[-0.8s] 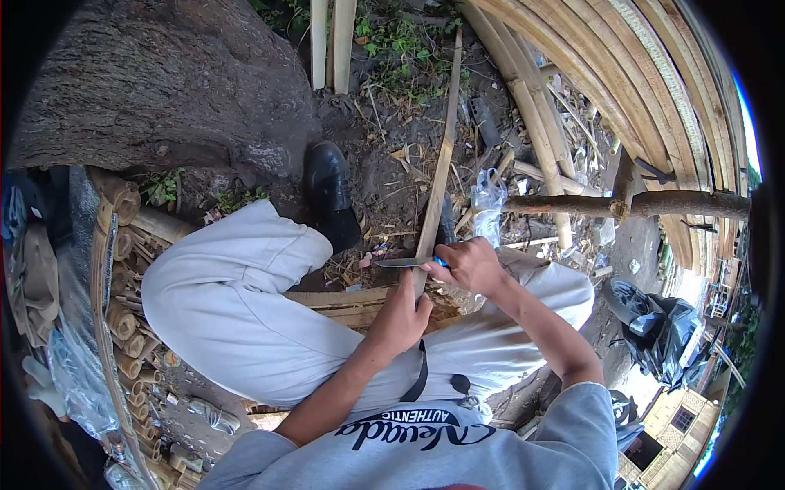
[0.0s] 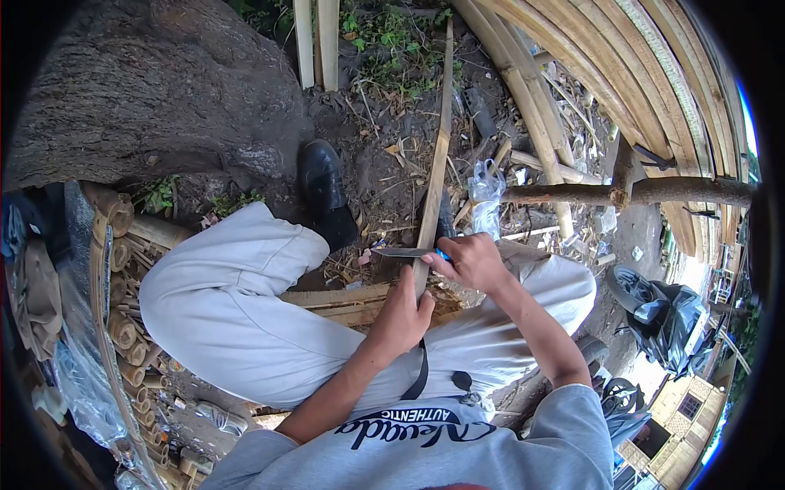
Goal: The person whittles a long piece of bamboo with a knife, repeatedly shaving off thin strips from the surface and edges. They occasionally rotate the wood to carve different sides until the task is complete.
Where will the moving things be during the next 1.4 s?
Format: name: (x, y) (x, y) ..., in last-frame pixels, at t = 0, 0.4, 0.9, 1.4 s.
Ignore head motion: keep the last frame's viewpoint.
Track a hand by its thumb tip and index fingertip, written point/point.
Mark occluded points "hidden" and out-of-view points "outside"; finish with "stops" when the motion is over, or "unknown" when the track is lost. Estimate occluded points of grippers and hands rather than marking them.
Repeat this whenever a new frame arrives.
blue-handled knife: (418, 252) (464, 139) (419, 261) (457, 136)
right hand: (426, 254)/(454, 256) (457, 141)/(477, 154) (425, 267)/(453, 266) (449, 138)/(465, 154)

